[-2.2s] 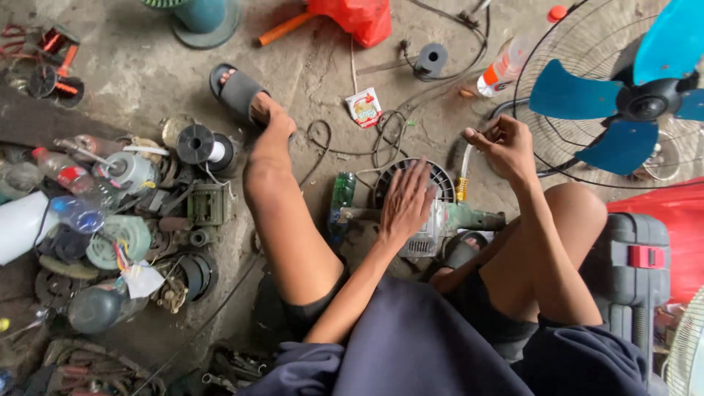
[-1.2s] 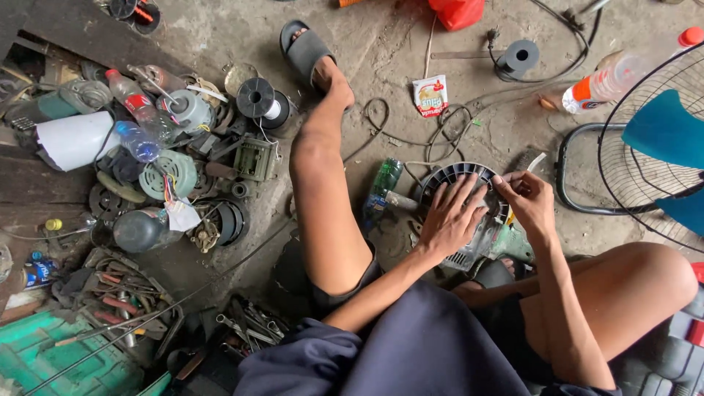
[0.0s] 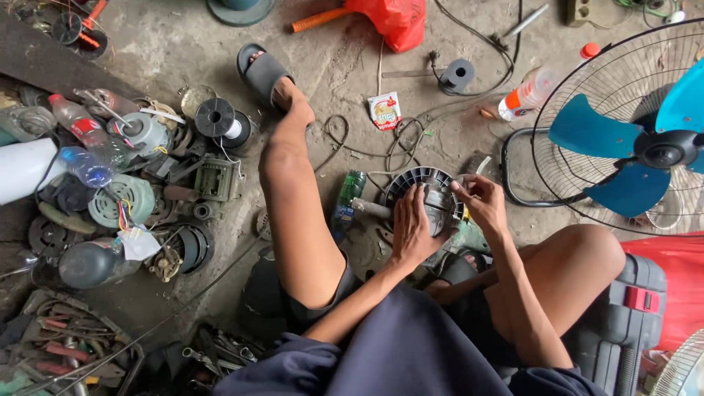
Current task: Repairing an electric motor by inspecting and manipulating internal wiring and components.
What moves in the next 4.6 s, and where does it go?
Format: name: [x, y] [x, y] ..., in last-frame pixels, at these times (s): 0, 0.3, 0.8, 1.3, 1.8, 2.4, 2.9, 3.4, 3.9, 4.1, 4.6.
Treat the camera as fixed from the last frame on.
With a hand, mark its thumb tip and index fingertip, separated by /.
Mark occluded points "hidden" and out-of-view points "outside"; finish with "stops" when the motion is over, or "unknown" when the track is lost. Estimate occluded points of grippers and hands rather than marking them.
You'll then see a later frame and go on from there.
small flat metal strip: [468, 185] [469, 183] [459, 188] [459, 182] [474, 187] [459, 187] [458, 189] [470, 193] [472, 180] [463, 189] [464, 202]
right hand: [449, 185]/[458, 185] [450, 182]/[459, 186] [441, 187]/[450, 192] [444, 186]/[453, 189] [458, 189]/[468, 189] [447, 192]/[456, 190] [442, 192]/[449, 193] [455, 195]/[464, 201] [456, 183]/[464, 188] [445, 194]/[458, 197] [445, 203]/[457, 209]

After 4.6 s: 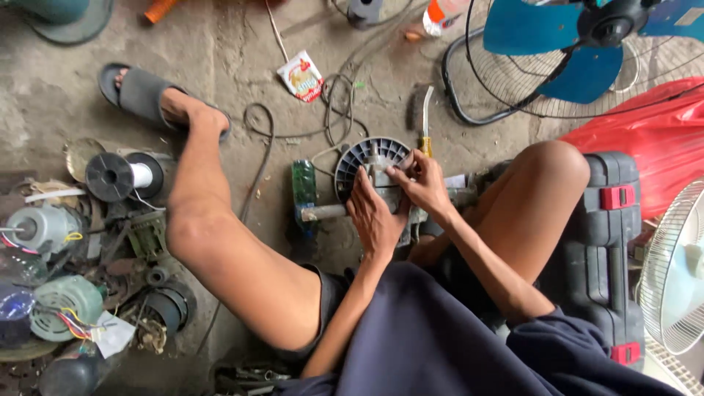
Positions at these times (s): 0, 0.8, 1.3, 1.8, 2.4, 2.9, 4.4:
small flat metal strip: [406, 163] [403, 175] [399, 173] [399, 174] [400, 173] [397, 175] [393, 180]
left hand: [412, 193]/[363, 168] [406, 202]/[362, 173] [404, 201]/[361, 172] [403, 200]/[362, 172] [406, 204]/[363, 172] [404, 206]/[363, 173] [396, 199]/[361, 172]
right hand: [388, 171]/[402, 172] [383, 181]/[400, 180] [380, 177]/[398, 178] [379, 179]/[397, 182] [380, 179]/[398, 180] [379, 181]/[395, 182] [374, 190]/[391, 187]

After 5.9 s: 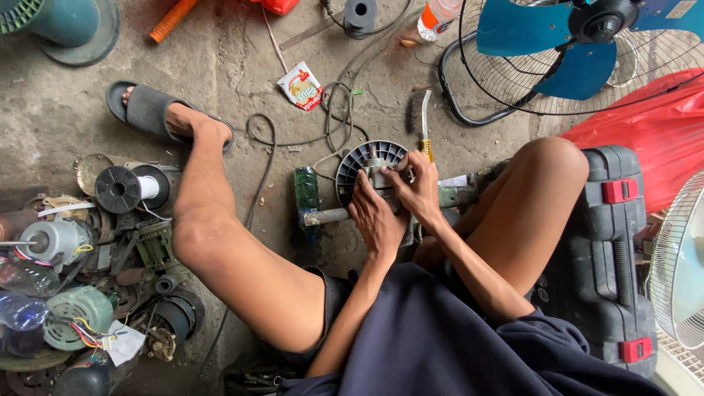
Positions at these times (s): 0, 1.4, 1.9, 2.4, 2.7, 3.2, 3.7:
green and silver power tool motor with round ribbed guard: [383, 192] [382, 188] [381, 183] [383, 179] stops
small flat metal strip: [401, 164] [395, 165] [396, 154] [410, 139] [442, 119] [431, 122] [419, 130]
left hand: [406, 200]/[361, 171] [402, 190]/[359, 165] [402, 184]/[359, 158] [402, 180]/[361, 156] [407, 173]/[355, 158] stops
right hand: [382, 170]/[398, 173] [378, 174]/[390, 170] [379, 160]/[393, 160] [392, 138]/[405, 141] [424, 115]/[427, 126] [412, 122]/[420, 129] [400, 127]/[412, 135]

